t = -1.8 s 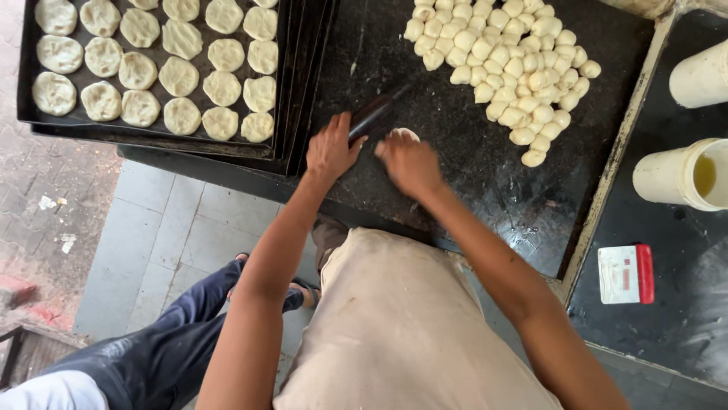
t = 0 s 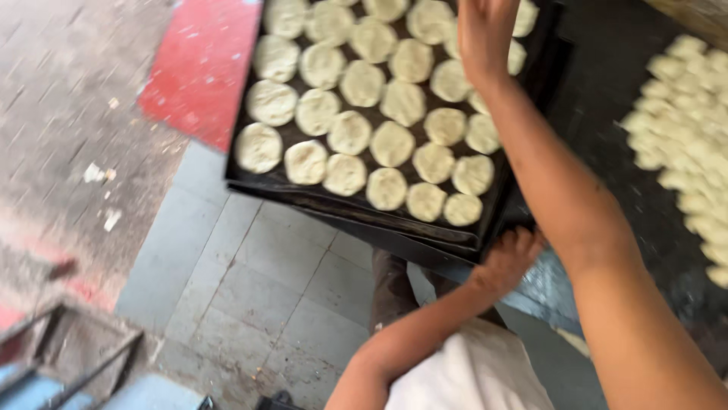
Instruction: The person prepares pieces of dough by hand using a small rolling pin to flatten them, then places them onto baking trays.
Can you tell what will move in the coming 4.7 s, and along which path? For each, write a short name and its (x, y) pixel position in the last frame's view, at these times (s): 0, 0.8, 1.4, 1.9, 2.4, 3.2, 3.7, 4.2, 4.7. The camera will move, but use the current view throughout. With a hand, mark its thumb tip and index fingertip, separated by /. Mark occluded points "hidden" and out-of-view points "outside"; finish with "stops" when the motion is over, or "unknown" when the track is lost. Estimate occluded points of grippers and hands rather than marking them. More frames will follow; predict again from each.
dark wooden rolling pin: hidden (540, 205) (541, 205) (548, 211) (567, 219) (553, 224) (551, 240) (558, 209) (553, 208)
black baking tray filled with dough rounds: (381, 91) (381, 91) (381, 91) (381, 91) (381, 91) (381, 91) (381, 91) (381, 91) (374, 68)
pale dough piece: hidden (593, 238) (588, 223) (605, 234) (574, 233) (436, 110) hidden hidden hidden
left hand: (522, 251)/(534, 226) (515, 236)/(509, 210) (518, 237)/(512, 214) (540, 231)/(523, 210) (571, 232)/(541, 207) (525, 244)/(526, 217) (529, 262)/(539, 233) (428, 189)/(375, 196) (376, 155)/(344, 167)
right hand: outside (597, 252)/(602, 224) (594, 227)/(591, 210) (561, 270)/(590, 229) (609, 205)/(603, 209) (467, 111)/(466, 100) unknown

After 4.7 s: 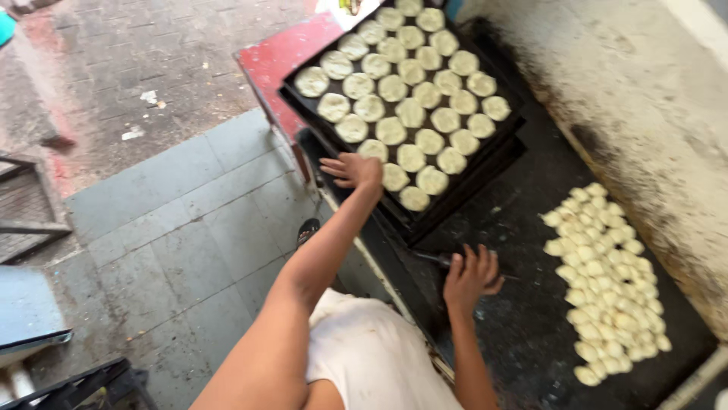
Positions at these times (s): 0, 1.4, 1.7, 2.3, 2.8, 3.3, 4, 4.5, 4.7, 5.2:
dark wooden rolling pin: (457, 263) (450, 270) (446, 286) (451, 303) (456, 308) (462, 314) (461, 284) (426, 331) (303, 287) (193, 283)
black baking tray filled with dough rounds: (403, 102) outside outside (280, 65) (248, 118) stops
scratched dark baking tray: hidden (400, 143) (400, 143) (400, 143) (400, 143) (400, 143) (408, 148) (194, 237) outside outside
pale dough piece: (554, 247) (554, 247) (554, 247) (554, 247) (554, 247) (534, 302) (512, 312) stops
left hand: (368, 161)/(343, 155) (158, 15)/(165, 14) outside (270, 142)/(253, 146) (295, 260)/(300, 259) (422, 350)/(445, 326) (348, 189)/(324, 180) (88, 297)/(90, 295) outside outside
right hand: (456, 256)/(465, 246) (463, 253)/(469, 261) (454, 269)/(462, 272) (460, 284)/(469, 285) (461, 309)/(474, 308) (526, 301)/(543, 294) (464, 302)/(479, 274) (422, 349)/(431, 320) (281, 319)/(291, 303) (190, 317)/(209, 286)

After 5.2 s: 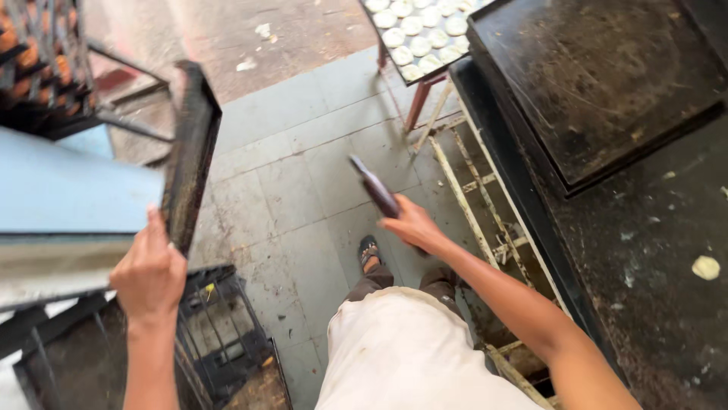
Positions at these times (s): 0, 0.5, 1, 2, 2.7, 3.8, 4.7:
dark wooden rolling pin: (381, 196) (582, 255) (613, 281) (587, 213) (595, 210) (595, 206) (570, 225)
scratched dark baking tray: (188, 165) (471, 34) (544, 58) stops
pale dough piece: (705, 268) (705, 268) (705, 268) (621, 241) (608, 240) (610, 244) (492, 141)
left hand: (159, 243)/(150, 205) (386, 74)/(383, 56) (580, 150)/(601, 112) (562, 224)/(573, 195) (566, 222)/(580, 196) (576, 228)/(575, 204) (537, 234)/(555, 214)
right hand: (383, 226)/(391, 202) (560, 271)/(574, 266) (595, 298)/(622, 287) (625, 247)/(630, 234) (620, 242)/(634, 223) (640, 239)/(653, 239) (515, 161)/(508, 149)

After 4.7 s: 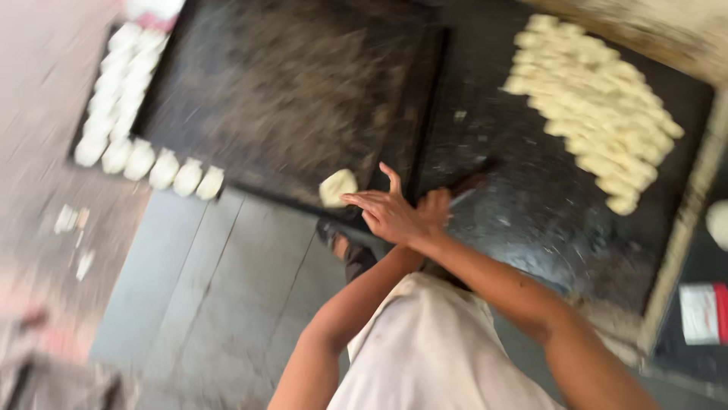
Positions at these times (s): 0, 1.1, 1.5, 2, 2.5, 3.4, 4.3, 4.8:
dark wooden rolling pin: (460, 188) (483, 171) (481, 186) (501, 192) (486, 192) (461, 193) (466, 178) (466, 172)
pale dough piece: hidden (548, 155) (528, 200) (505, 203) (462, 195) (300, 164) stops
left hand: (443, 214)/(441, 188) (478, 196)/(461, 175) (485, 200)/(463, 178) (500, 200)/(476, 179) (456, 202)/(443, 186) (445, 213)/(433, 191) (460, 201)/(443, 183) (461, 196)/(443, 179)
right hand: (367, 202)/(352, 197) (546, 167)/(539, 152) (498, 230)/(519, 189) (529, 167)/(527, 163) (466, 190)/(462, 184) (530, 151)/(539, 140) (513, 204)/(508, 180) (522, 188)/(522, 170)

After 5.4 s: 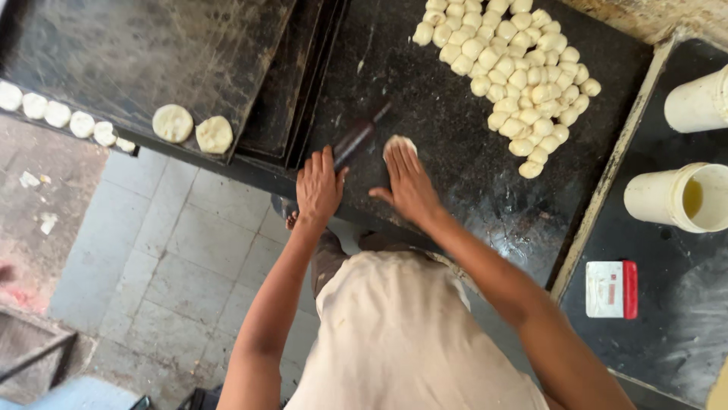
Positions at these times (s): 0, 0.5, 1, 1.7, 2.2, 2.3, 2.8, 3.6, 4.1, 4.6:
dark wooden rolling pin: (351, 141) (378, 174) (364, 168) (353, 156) (357, 177) (354, 171) (340, 139) (345, 133) (357, 146) (382, 160)
pale dough piece: (399, 149) (388, 163) (396, 161) (93, 115) (127, 122) stops
pale dough piece: hidden hidden hidden hidden hidden hidden (437, 114) (390, 140) (394, 169) (390, 167)
left hand: (346, 169)/(327, 147) (372, 182)/(358, 157) (360, 186)/(343, 163) (350, 180)/(349, 158) (333, 196)/(334, 181) (323, 195)/(321, 179) (337, 165)/(316, 142) (345, 161)/(322, 141) (358, 162)/(337, 138) (378, 166)/(353, 147)
right hand: (369, 188)/(387, 145) (408, 150)/(408, 147) (412, 158)/(427, 142) (116, 120)/(95, 121) (204, 131)/(208, 121) (296, 123)/(303, 132) (443, 128)/(442, 115) (398, 146)/(389, 132) (371, 189)/(388, 160) (410, 132)/(411, 131)

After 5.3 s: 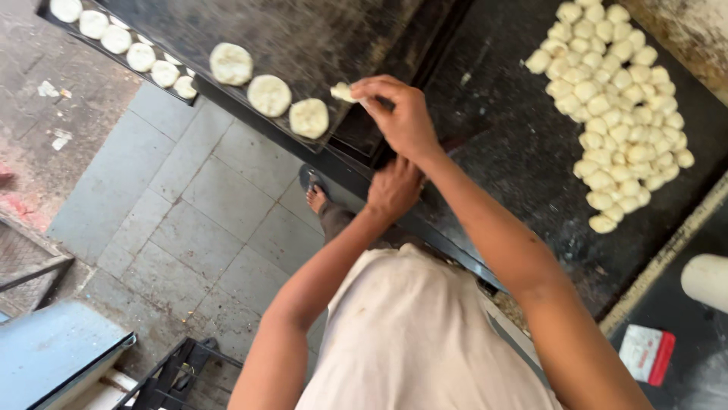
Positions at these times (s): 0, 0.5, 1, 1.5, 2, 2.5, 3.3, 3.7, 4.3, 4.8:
dark wooden rolling pin: (446, 146) (435, 170) (436, 156) (440, 150) (440, 145) (440, 140) (444, 142) (439, 148) (472, 167) (444, 157)
pale dough piece: hidden hidden (558, 136) (493, 147) (484, 157) (476, 167) (482, 171) (484, 173) (477, 180) (478, 180)
left hand: (423, 180)/(413, 162) (413, 195)/(414, 166) (421, 177)/(410, 151) (425, 173)/(410, 149) (426, 169)/(412, 144) (424, 167)/(413, 138) (424, 170)/(417, 139) (436, 169)/(422, 136) (464, 179)/(453, 152) (438, 180)/(421, 157)
right hand: (366, 110)/(360, 105) (366, 134)/(362, 120) (557, 153)/(558, 141) (491, 173)/(487, 156) (471, 176)/(462, 162) (478, 181)/(472, 156) (485, 150)/(478, 135) (448, 196)/(475, 164) (508, 149)/(507, 146) (479, 170)/(491, 166)

